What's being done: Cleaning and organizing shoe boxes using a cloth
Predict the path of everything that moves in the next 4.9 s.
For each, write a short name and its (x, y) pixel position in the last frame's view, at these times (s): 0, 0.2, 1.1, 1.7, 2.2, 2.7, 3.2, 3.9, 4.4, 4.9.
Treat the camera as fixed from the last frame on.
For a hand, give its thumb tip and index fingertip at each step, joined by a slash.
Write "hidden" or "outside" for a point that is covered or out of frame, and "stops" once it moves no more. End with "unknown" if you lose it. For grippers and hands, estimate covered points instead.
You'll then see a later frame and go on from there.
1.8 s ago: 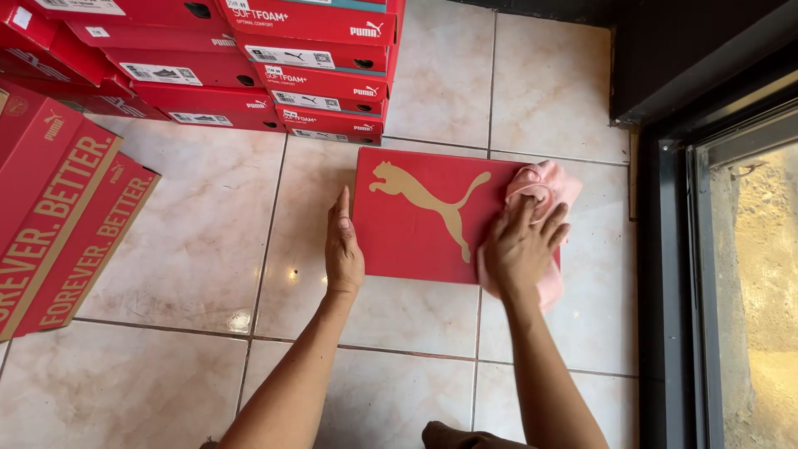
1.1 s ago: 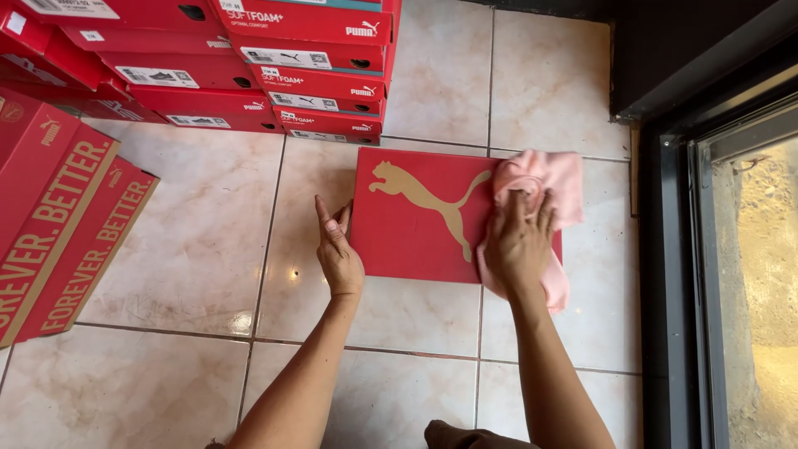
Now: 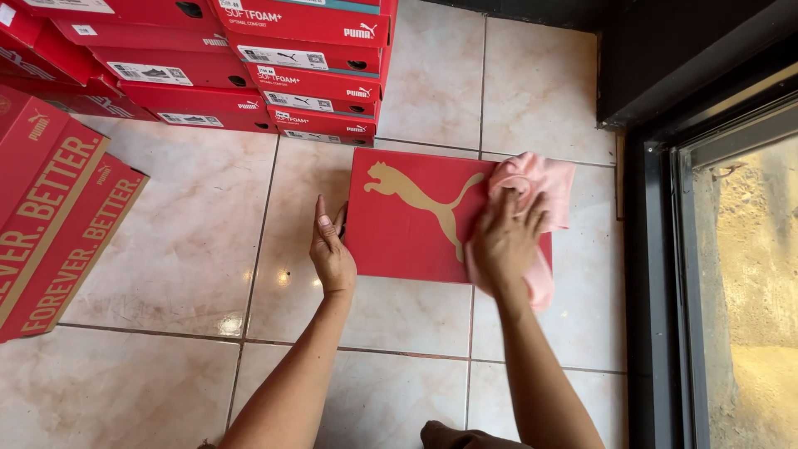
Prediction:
pink cloth: (526, 218) (401, 211) (421, 209) (533, 219) (379, 210) (519, 223) (422, 205) (386, 211) (502, 222) (389, 210)
left hand: (324, 213)/(321, 189) (320, 212)/(319, 190) (321, 210)/(348, 205) (320, 208)/(351, 211) (320, 216)/(350, 222) (323, 212)/(354, 214) (322, 214)/(351, 220) (326, 214)/(348, 220) (326, 214)/(351, 218) (326, 217)/(350, 225)
right hand: (485, 210)/(506, 189) (367, 234)/(371, 202) (385, 228)/(388, 196) (500, 206)/(527, 188) (350, 239)/(348, 214) (474, 213)/(498, 191) (396, 228)/(398, 206) (369, 240)/(359, 214) (456, 216)/(481, 190) (364, 238)/(360, 211)

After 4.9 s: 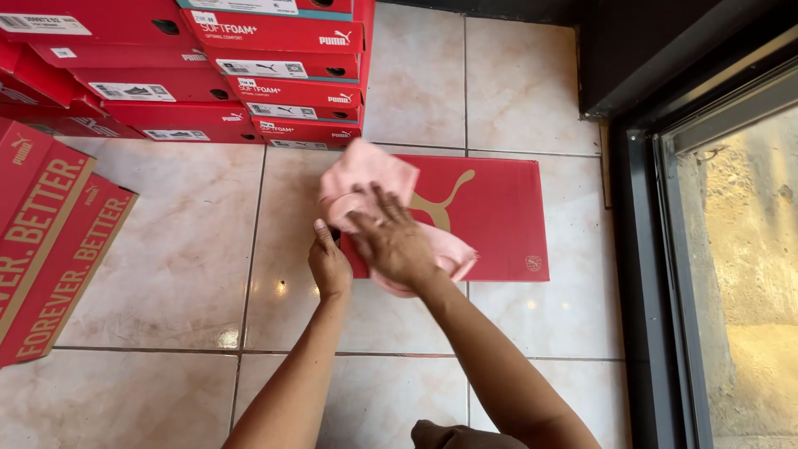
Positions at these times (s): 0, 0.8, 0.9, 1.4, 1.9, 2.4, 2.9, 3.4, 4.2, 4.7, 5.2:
pink cloth: (380, 210) (371, 220) (393, 214) (527, 260) (506, 294) (506, 347) (499, 265) (477, 195) (476, 158) (476, 159) (468, 228)
red Puma shoe box: (446, 218) (445, 226) (447, 226) (438, 222) (450, 242) (466, 245) (449, 180) (428, 108) (427, 75) (424, 77) (467, 87)
left hand: (318, 220)/(342, 227) (327, 232)/(344, 233) (328, 230)/(342, 230) (338, 229)/(335, 228) (360, 224)/(327, 192) (387, 290)/(385, 297) (397, 227)/(378, 214) (388, 173)/(369, 170) (387, 123)/(371, 149) (392, 129)/(372, 158) (287, 378)/(287, 360)
right hand: (357, 238)/(352, 212) (345, 251)/(340, 227) (371, 241)/(369, 217) (530, 209)/(534, 209) (552, 293)/(523, 292) (525, 301)/(508, 292) (514, 222)/(512, 224) (480, 165)/(492, 163) (474, 118)/(486, 121) (470, 119)/(487, 124) (472, 235)/(474, 231)

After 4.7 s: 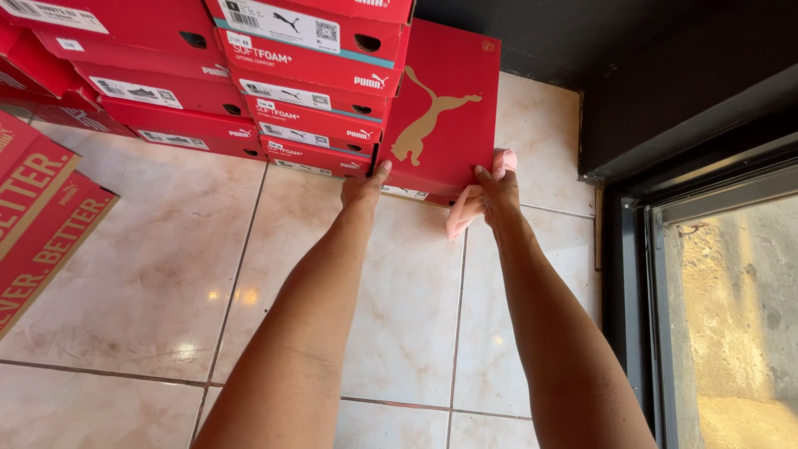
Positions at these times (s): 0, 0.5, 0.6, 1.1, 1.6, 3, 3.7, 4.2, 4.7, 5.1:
pink cloth: (476, 200) (460, 268) (425, 289) (353, 371) stops
red Puma shoe box: (439, 115) (484, 234) stops
red Puma shoe box: hidden outside outside outside outside (534, 91) (528, 83) (539, 88) (533, 109) (490, 400)
left hand: (399, 161)/(373, 185) (257, 417)/(258, 394) (179, 443)/(183, 421) unknown
right hand: (477, 161)/(491, 167) (467, 276)/(468, 271) (430, 300)/(431, 287) outside unknown

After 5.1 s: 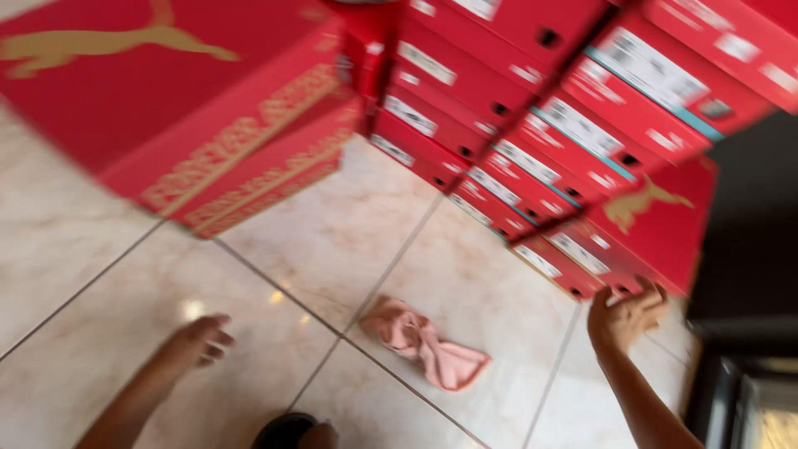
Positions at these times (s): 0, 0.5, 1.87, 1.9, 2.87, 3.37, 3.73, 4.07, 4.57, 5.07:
red Puma shoe box: (162, 94) (212, 68) (459, 282) (478, 295) (688, 257) (706, 229) (701, 215) (694, 221) (690, 220) (674, 212)
left hand: (217, 326)/(228, 327) outside/(19, 56) (388, 405)/(399, 397) (405, 411)/(410, 406) (678, 286)/(630, 236) (642, 238)/(605, 235) (579, 246)/(601, 213) (580, 248)/(592, 217) (577, 256)/(587, 219) (585, 266)/(580, 220)
right hand: (607, 287)/(640, 273) (293, 169)/(316, 156) unknown

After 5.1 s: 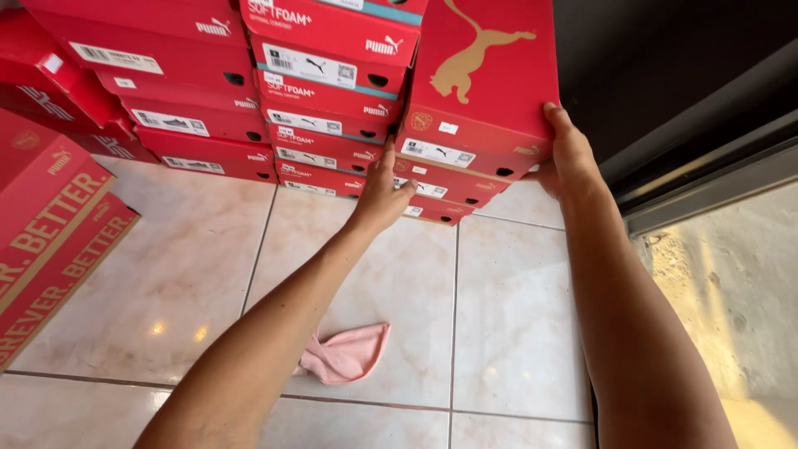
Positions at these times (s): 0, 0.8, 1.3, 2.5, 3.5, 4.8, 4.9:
red Puma shoe box: (480, 81) (483, 66) (488, 133) stops
red Puma shoe box: (44, 212) (44, 212) (44, 212) outside (451, 135) (551, 11) (549, 13)
left hand: (417, 183)/(395, 139) (418, 177)/(394, 137) (348, 283)/(370, 244) outside outside/(58, 287) outside/(474, 27) outside/(469, 23)
right hand: (550, 104)/(543, 109) (548, 101)/(550, 102) (592, 144)/(562, 140) outside/(69, 264) (584, 318)/(546, 254) (652, 14)/outside (650, 12)/outside

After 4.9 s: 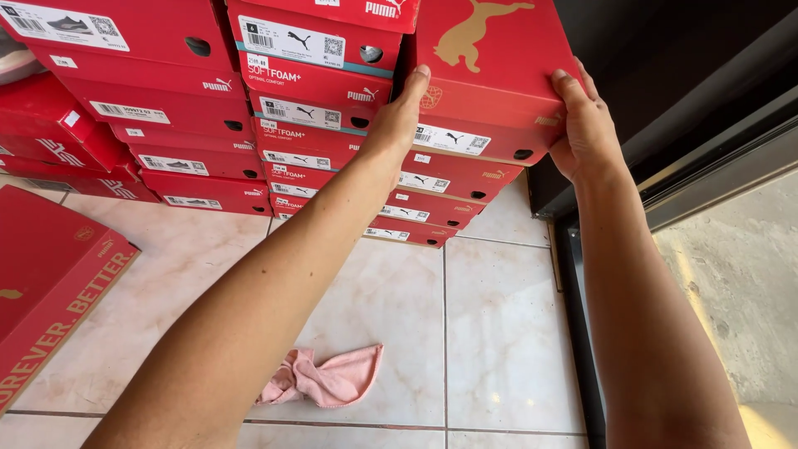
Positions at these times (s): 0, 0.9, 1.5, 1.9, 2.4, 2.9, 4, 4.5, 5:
red Puma shoe box: (489, 72) (497, 71) (493, 103) stops
red Puma shoe box: (52, 284) (52, 284) (94, 281) (112, 290) (150, 280) (273, 279) (652, 304) (740, 286) (773, 199)
left hand: (424, 72)/(417, 88) (407, 207)/(412, 191) outside outside outside outside/(59, 438) (610, 377)/(575, 333) outside/(712, 296) outside/(782, 209)
right hand: (562, 75)/(567, 56) (576, 73)/(559, 79) (330, 354)/(320, 350) (34, 392)/(88, 359) (91, 349)/(118, 332) (150, 314)/(178, 333) outside unknown

